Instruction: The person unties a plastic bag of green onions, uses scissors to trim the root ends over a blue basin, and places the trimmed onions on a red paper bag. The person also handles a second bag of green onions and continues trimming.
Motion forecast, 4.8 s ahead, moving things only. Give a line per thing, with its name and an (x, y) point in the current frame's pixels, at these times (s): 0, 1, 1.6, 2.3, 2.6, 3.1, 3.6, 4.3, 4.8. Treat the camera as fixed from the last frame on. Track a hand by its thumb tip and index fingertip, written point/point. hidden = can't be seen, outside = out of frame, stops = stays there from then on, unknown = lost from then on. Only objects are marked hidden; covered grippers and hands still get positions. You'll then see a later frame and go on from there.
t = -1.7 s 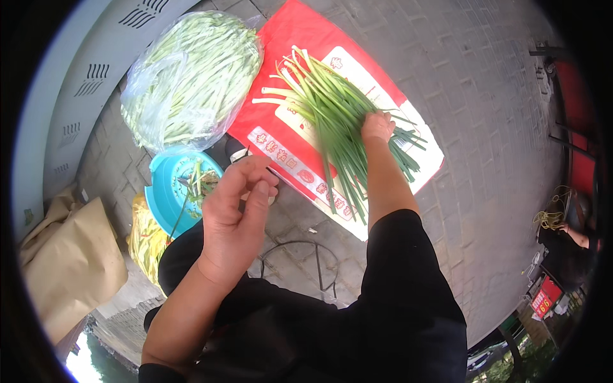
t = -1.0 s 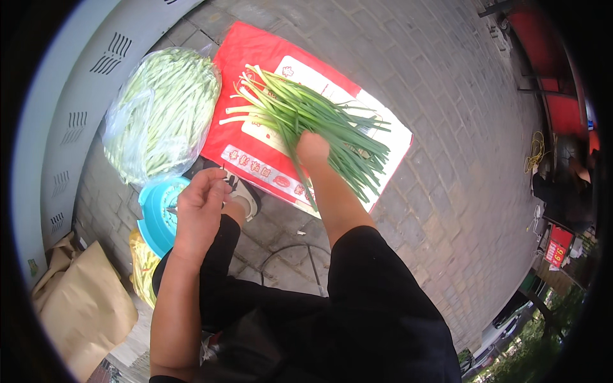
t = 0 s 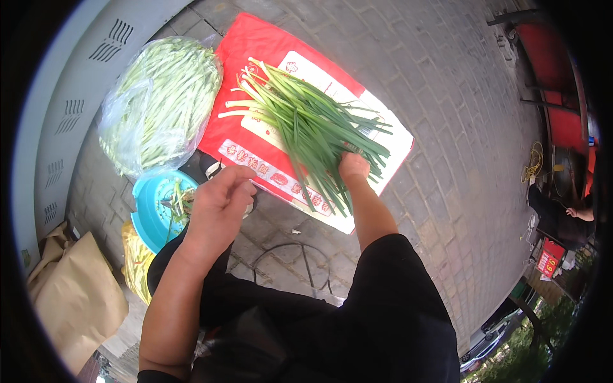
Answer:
yellow plastic bag of green onions: (136, 262) (136, 262) (136, 262) (148, 275) (149, 276) (150, 275) (153, 272) (154, 271) (156, 287)
left hand: (249, 188)/(253, 177) (125, 346)/(122, 341) (176, 278)/(177, 274) (159, 273)/(157, 265) (154, 267)/(148, 261) (162, 267)/(151, 262) (166, 263)/(154, 255) (167, 264)/(158, 256) (168, 289)/(157, 283)
right hand: (346, 161)/(343, 161) (125, 230)/(122, 226) (205, 262)/(203, 254) (151, 248)/(152, 239) (156, 249)/(151, 241) (163, 251)/(155, 243) (166, 255)/(162, 245) (166, 261)/(165, 248) (163, 266)/(159, 257)

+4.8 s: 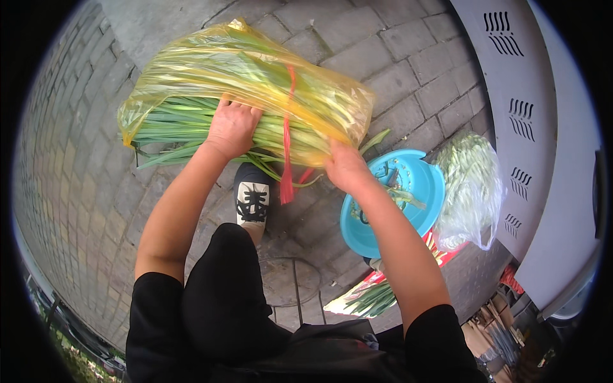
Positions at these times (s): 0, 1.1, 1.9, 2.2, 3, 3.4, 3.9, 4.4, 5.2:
yellow plastic bag of green onions: (249, 92) (241, 99) (269, 105) (272, 104) (297, 95) stops
bunch of green onions with roots: hidden hidden hidden hidden (258, 148) (330, 160) (335, 147) (368, 176) (365, 174)
black-handled scissors: (372, 209) (372, 209) (372, 209) (372, 209) (372, 209) (382, 220) (380, 228) (398, 266) (402, 274)
left hand: (248, 126)/(262, 101) (277, 137)/(291, 118) (315, 134)/(317, 131) (302, 141)/(312, 126) (288, 153)/(290, 143) (364, 191)/(387, 171) (384, 181)/(394, 169) (433, 222)/(445, 202) (406, 242)/(425, 237)
right hand: (325, 158)/(331, 141) (314, 142)/(323, 127) (333, 169)/(344, 148) (343, 144)/(342, 146) (387, 185)/(380, 184) (364, 211)/(382, 197) (377, 232)/(373, 224) (389, 278)/(392, 254) (405, 278)/(395, 260)

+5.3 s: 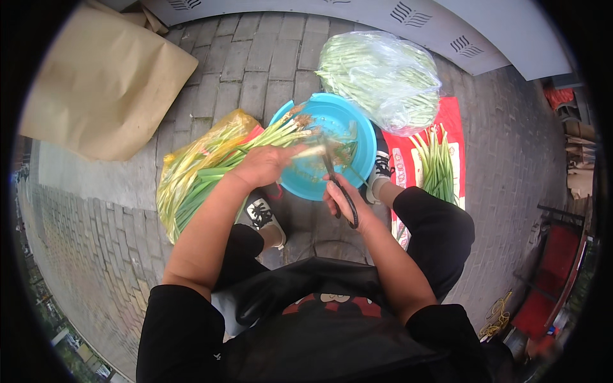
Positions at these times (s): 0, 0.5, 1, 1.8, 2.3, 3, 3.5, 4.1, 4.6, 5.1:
black-handled scissors: (335, 182) (335, 186) (340, 182) (328, 179) (332, 179) (335, 178) (338, 175) (347, 177) (338, 180) (336, 179)
single green onion: (283, 158) (282, 163) (287, 175) hidden hidden hidden hidden hidden hidden hidden
left hand: (290, 163)/(306, 146) (291, 168)/(303, 154) (299, 139)/(302, 127) (315, 154)/(315, 149) (324, 156)/(322, 155) (295, 134)/(294, 136) (314, 140)/(314, 143) (315, 143)/(315, 147) (318, 157)/(318, 156) (318, 156)/(318, 157)
right hand: (327, 183)/(324, 180) (329, 191)/(327, 193) (330, 184)/(336, 180) (319, 176)/(319, 182) (324, 181)/(324, 188) (323, 182)/(328, 176) (331, 177)/(329, 177) (338, 178)/(339, 181) (328, 179)/(333, 180) (328, 176)/(330, 179)

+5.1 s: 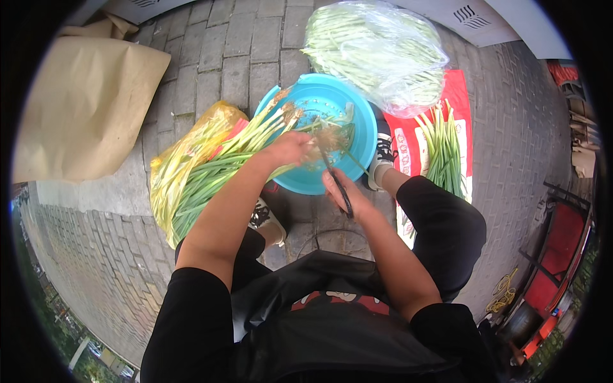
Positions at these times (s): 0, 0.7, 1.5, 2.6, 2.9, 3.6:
left hand: (312, 147)/(312, 148) (309, 150)/(313, 146) (302, 144)/(297, 138) (297, 130)/(290, 128) (298, 142)/(295, 137) (309, 152)/(309, 149)
right hand: (324, 173)/(326, 172) (330, 169)/(329, 175) (315, 173)/(312, 186) (325, 171)/(330, 160) (317, 173)/(321, 174) (318, 180)/(327, 178)

